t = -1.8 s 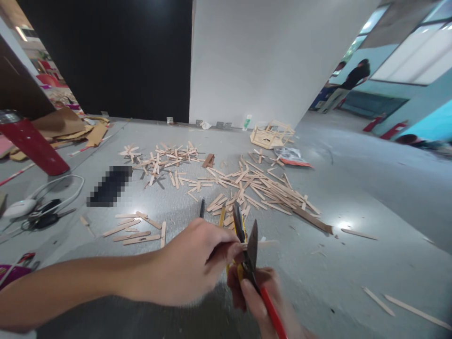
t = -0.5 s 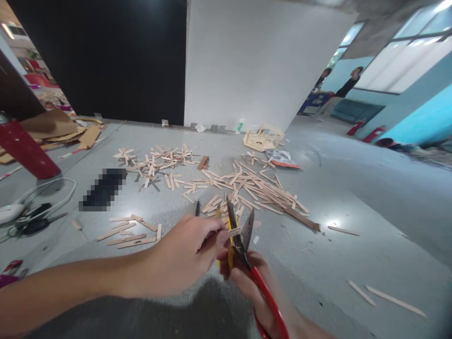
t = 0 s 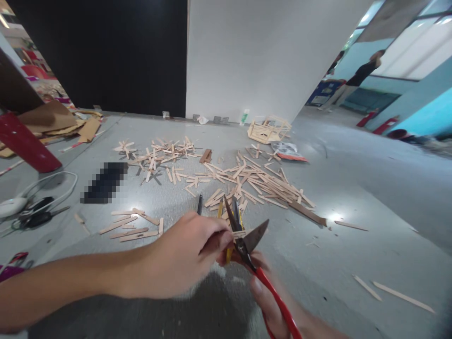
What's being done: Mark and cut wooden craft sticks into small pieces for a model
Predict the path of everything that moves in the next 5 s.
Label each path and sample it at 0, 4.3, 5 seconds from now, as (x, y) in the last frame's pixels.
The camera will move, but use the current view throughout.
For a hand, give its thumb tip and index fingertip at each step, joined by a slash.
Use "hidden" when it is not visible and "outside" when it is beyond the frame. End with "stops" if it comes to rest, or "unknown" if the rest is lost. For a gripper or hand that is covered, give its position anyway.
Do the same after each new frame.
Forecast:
left hand: (229, 235)/(224, 263) (230, 243)/(223, 267) (237, 245)/(232, 278)
right hand: (243, 278)/(222, 249) (243, 275)/(218, 263) unknown

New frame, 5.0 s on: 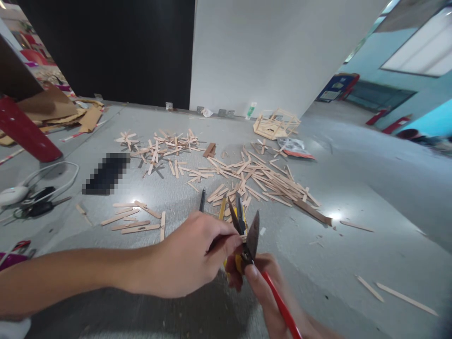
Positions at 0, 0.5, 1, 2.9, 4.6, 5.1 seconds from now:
short wooden craft stick pieces: (242, 239) (241, 241) (243, 240) (246, 243) (243, 227) (243, 248)
left hand: (243, 243)/(237, 277) (239, 247)/(235, 278) (243, 241)/(231, 275) (258, 245)/(239, 287) (264, 229)/(222, 260) (267, 261)/(217, 280)

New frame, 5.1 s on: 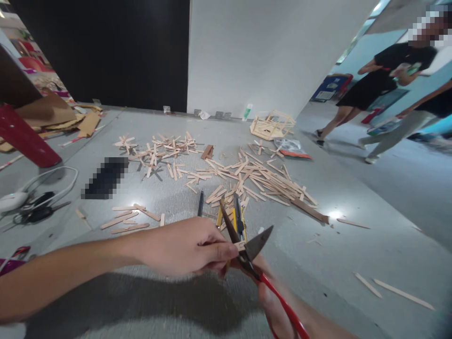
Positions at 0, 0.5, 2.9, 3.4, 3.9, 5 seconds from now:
red and yellow handled scissors: (246, 261) hidden (238, 272) (239, 273) (239, 272) (238, 269)
short wooden craft stick pieces: (239, 247) (241, 247) (226, 234) (227, 250) (229, 248) (226, 241)
left hand: (262, 258)/(215, 279) (249, 253)/(233, 291) (221, 223)/(223, 238) (217, 236)/(230, 255) (217, 235)/(231, 255) (216, 226)/(224, 245)

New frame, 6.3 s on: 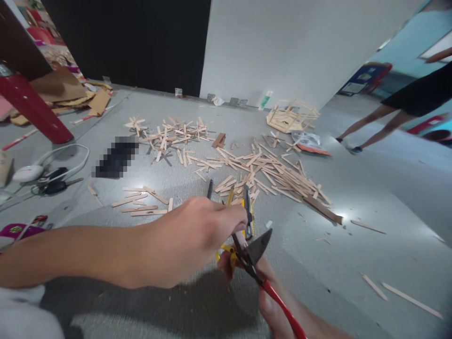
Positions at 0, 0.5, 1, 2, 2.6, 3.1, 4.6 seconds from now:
red and yellow handled scissors: (249, 262) (248, 261) (248, 261) (250, 262) (249, 258) (249, 257) (258, 256)
short wooden craft stick pieces: (241, 238) (241, 238) (242, 238) (245, 235) (245, 233) (247, 237) (251, 239)
left hand: (208, 238)/(222, 246) (210, 235)/(223, 245) (214, 231)/(224, 245) (235, 218)/(239, 230) (236, 219)/(240, 231) (230, 225)/(238, 235) (245, 239)/(235, 253)
right hand: (264, 294)/(220, 273) (261, 294)/(222, 276) (256, 296)/(225, 276) (254, 275)/(243, 289) (255, 286)/(228, 262) (264, 297)/(224, 249) (264, 269)/(233, 273)

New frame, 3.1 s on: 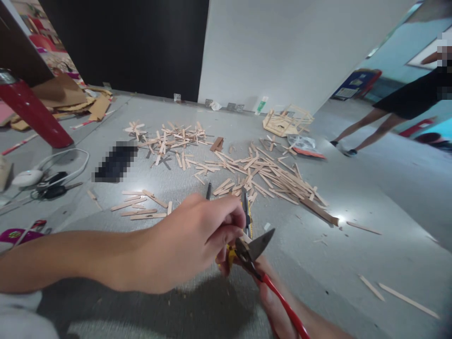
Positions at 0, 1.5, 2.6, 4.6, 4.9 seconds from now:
left hand: (228, 227)/(235, 237) (243, 240)/(233, 254) (238, 246)/(219, 264) (237, 248)/(226, 274) (245, 247)/(242, 283)
right hand: (261, 297)/(223, 252) (261, 269)/(232, 275) (258, 269)/(239, 283) (261, 271)/(232, 281) (256, 260)/(240, 288)

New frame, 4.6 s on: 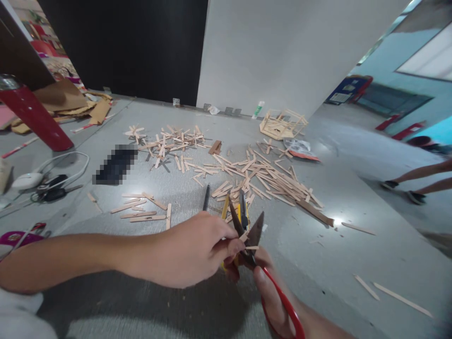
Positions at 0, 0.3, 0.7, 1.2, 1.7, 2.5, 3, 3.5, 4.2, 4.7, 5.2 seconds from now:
red and yellow handled scissors: (248, 256) (249, 256) (248, 257) (248, 253) (246, 250) (246, 253) (248, 255) (246, 251) (242, 246) stops
short wooden craft stick pieces: (246, 242) (245, 241) (244, 241) (242, 238) (239, 230) (240, 217) (243, 233) (243, 228) (231, 219) (231, 211) (229, 205)
left hand: (235, 248)/(224, 273) (243, 247)/(240, 282) (242, 252)/(227, 277) (242, 246)/(222, 274) (236, 240)/(221, 258) (236, 219)/(218, 243) (242, 237)/(219, 262) (240, 234)/(223, 261) (232, 224)/(218, 245) (227, 218)/(212, 233) (224, 212)/(208, 227)
right hand: (257, 269)/(231, 281) (253, 259)/(239, 289) (255, 258)/(235, 286) (262, 255)/(234, 276) (261, 259)/(232, 274) (253, 267)/(232, 278) (252, 271)/(230, 275) unknown

